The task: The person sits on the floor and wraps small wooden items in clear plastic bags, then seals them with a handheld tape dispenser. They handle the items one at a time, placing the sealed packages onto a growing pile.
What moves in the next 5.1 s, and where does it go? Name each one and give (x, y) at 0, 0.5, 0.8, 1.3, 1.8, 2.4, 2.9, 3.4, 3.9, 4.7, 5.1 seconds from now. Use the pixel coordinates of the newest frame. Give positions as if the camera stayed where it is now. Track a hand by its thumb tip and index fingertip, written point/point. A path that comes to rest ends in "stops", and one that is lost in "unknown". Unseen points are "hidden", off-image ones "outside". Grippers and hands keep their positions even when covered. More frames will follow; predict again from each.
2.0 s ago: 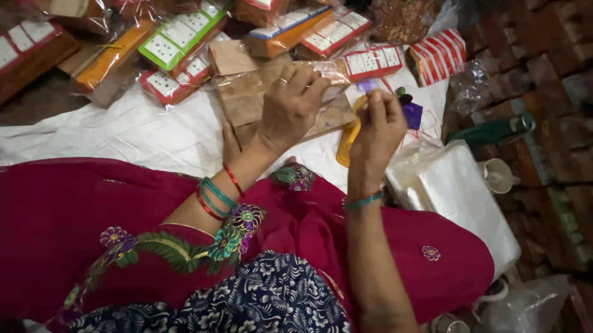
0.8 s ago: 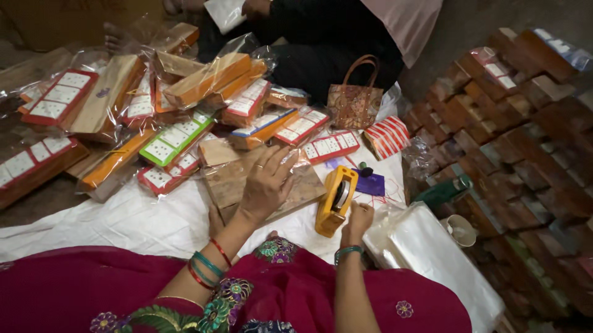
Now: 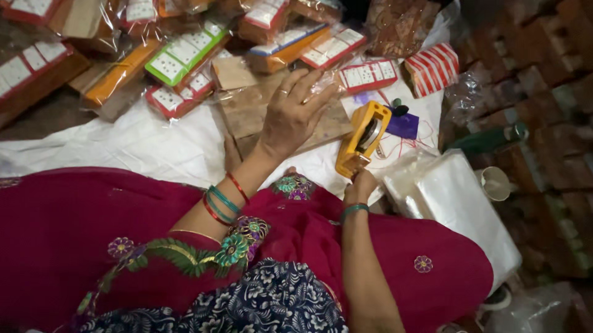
orange and blue wooden socket box in clear plastic: (321, 100) (319, 102) (320, 100) (315, 102) (306, 109) (276, 123) (271, 122) (277, 122) (275, 124) (286, 134) (284, 138)
yellow tape dispenser: (364, 139) (339, 153) (339, 153) (339, 153) (339, 153) (358, 140) (358, 139) (358, 139) (358, 139) (362, 137) (359, 141)
left hand: (324, 105)/(332, 85) (324, 109)/(309, 59) (323, 110)/(324, 68) (312, 104)/(321, 74) (292, 132)/(277, 103) (272, 135)/(262, 107) (229, 122)/(217, 119) (230, 121)/(234, 109) (218, 120)/(224, 100) (289, 142)/(296, 129) (288, 142)/(307, 126)
right hand: (362, 161)/(361, 162) (371, 111)/(368, 108) (335, 93)/(341, 84) (322, 104)/(337, 112) (322, 140)/(326, 140) (372, 151)/(371, 150) (357, 145)/(358, 142) (359, 143)/(358, 143) (360, 143)/(362, 138) (340, 154)/(339, 159) (309, 135)/(318, 131)

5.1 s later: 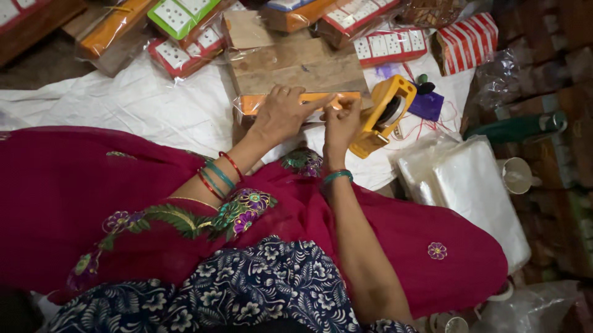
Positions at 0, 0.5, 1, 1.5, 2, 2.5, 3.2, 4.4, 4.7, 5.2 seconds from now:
orange and blue wooden socket box in clear plastic: (301, 106) (302, 93) (304, 93) (309, 90) (307, 94) (310, 94) (306, 87) (292, 83) (295, 75) (293, 76)
left hand: (306, 111)/(328, 95) (304, 103)/(316, 82) (285, 106)/(297, 85) (287, 105)/(303, 86) (295, 104)/(304, 90) (295, 104)/(295, 64) (294, 110)/(305, 83) (310, 44)/outside (288, 42)/(284, 38) (276, 31)/(279, 11)
right hand: (328, 105)/(338, 102) (316, 101)/(324, 112) (403, 120)/(405, 126) (385, 116)/(381, 119) (360, 132)/(349, 140) (305, 91)/(308, 87) (292, 97)/(299, 93) (289, 103)/(310, 90) stops

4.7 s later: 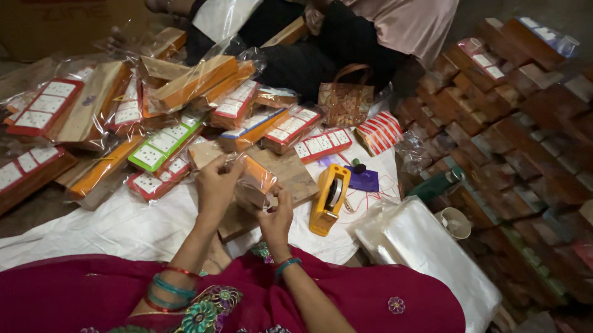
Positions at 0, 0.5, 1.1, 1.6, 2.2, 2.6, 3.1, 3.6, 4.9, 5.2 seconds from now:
orange and blue wooden socket box in clear plastic: (254, 182) (253, 184) (252, 184) (254, 182) (258, 182) (268, 184) (257, 185) (256, 187) (276, 172) (283, 173)
left hand: (242, 161)/(239, 159) (230, 158)/(230, 145) (228, 168)/(229, 163) (212, 130)/(202, 123) (244, 153)/(233, 157) (256, 156)/(250, 151) (249, 152)/(244, 150) (248, 165)/(252, 158) (274, 171)/(270, 165) (272, 169)/(271, 165)
right hand: (255, 205)/(271, 188) (251, 204)/(270, 188) (252, 206)/(270, 192) (255, 205)/(270, 189) (258, 207)/(272, 184) (276, 213)/(285, 186) (257, 160)/(247, 143) (254, 158)/(252, 152) (359, 194)/(359, 193) (336, 203)/(334, 204)

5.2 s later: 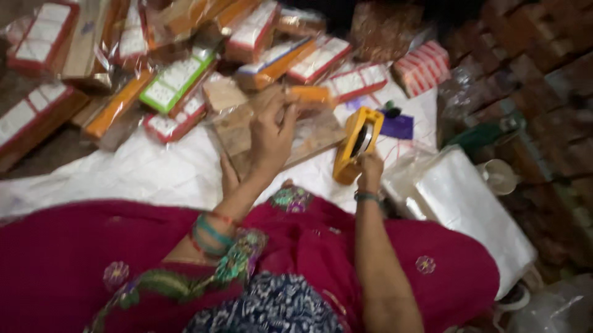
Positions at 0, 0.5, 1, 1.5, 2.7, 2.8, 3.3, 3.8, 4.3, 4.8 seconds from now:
orange and blue wooden socket box in clear plastic: (306, 113) (312, 124) (326, 133) (328, 136) (305, 100) (303, 99) (298, 119) (286, 125) (305, 110) (311, 114)
yellow tape dispenser: (358, 144) (357, 145) (346, 151) (346, 151) (346, 151) (346, 151) (346, 151) (346, 151) (346, 151) (359, 149)
left hand: (293, 108)/(293, 103) (307, 111)/(291, 73) (321, 131)/(300, 82) (325, 133)/(321, 93) (287, 95)/(290, 74) (290, 96)/(288, 72) (303, 73)/(302, 75) (276, 98)/(270, 93) (305, 92)/(299, 78) (302, 93)/(302, 94)
right hand: (361, 149)/(359, 150) (353, 162)/(354, 162) (384, 112)/(377, 110) (329, 121)/(340, 111) (283, 135)/(284, 127) (275, 145)/(274, 137) (294, 127)/(314, 107) (288, 129)/(297, 113) (389, 143)/(384, 148) (367, 148)/(364, 151)

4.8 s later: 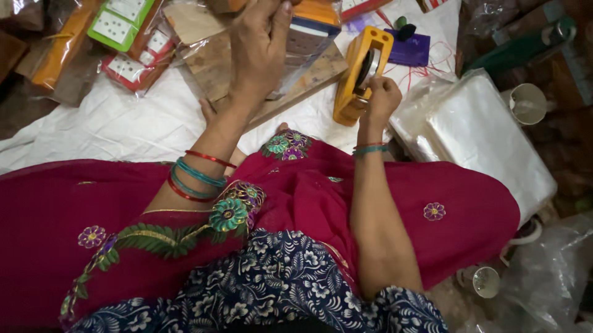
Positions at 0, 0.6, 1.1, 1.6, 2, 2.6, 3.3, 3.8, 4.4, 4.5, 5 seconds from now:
orange and blue wooden socket box in clear plastic: (304, 39) (311, 52) (320, 57) (310, 52) (246, 57) (276, 63) (278, 61) (266, 70) stops
left hand: (285, 4)/(287, 7) (291, 21)/outside (307, 43)/outside (293, 26)/(303, 0) (178, 8)/outside (251, 78)/(240, 50) (260, 82)/(256, 55) (261, 159)/(262, 154) (270, 164)/(270, 163) stops
right hand: (373, 78)/(370, 81) (370, 60)/(364, 65) (316, 25)/(317, 12) (330, 33)/(339, 35) (333, 91)/(329, 88) (351, 83)/(350, 81) (334, 79)/(331, 80) (288, 120)/(293, 117) stops

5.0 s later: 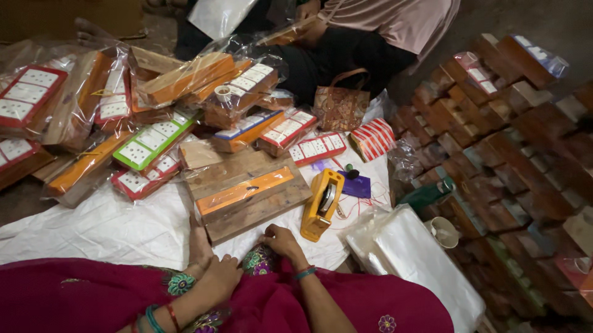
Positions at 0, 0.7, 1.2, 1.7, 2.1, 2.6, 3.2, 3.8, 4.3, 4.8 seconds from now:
left hand: (233, 281)/(236, 274) (229, 261)/(241, 253) (230, 262)/(243, 255) (231, 264)/(244, 255) (231, 271)/(246, 258) (227, 268)/(246, 250) (228, 264)/(247, 252) (232, 273)/(245, 254) (224, 268)/(240, 256) (231, 267)/(245, 257)

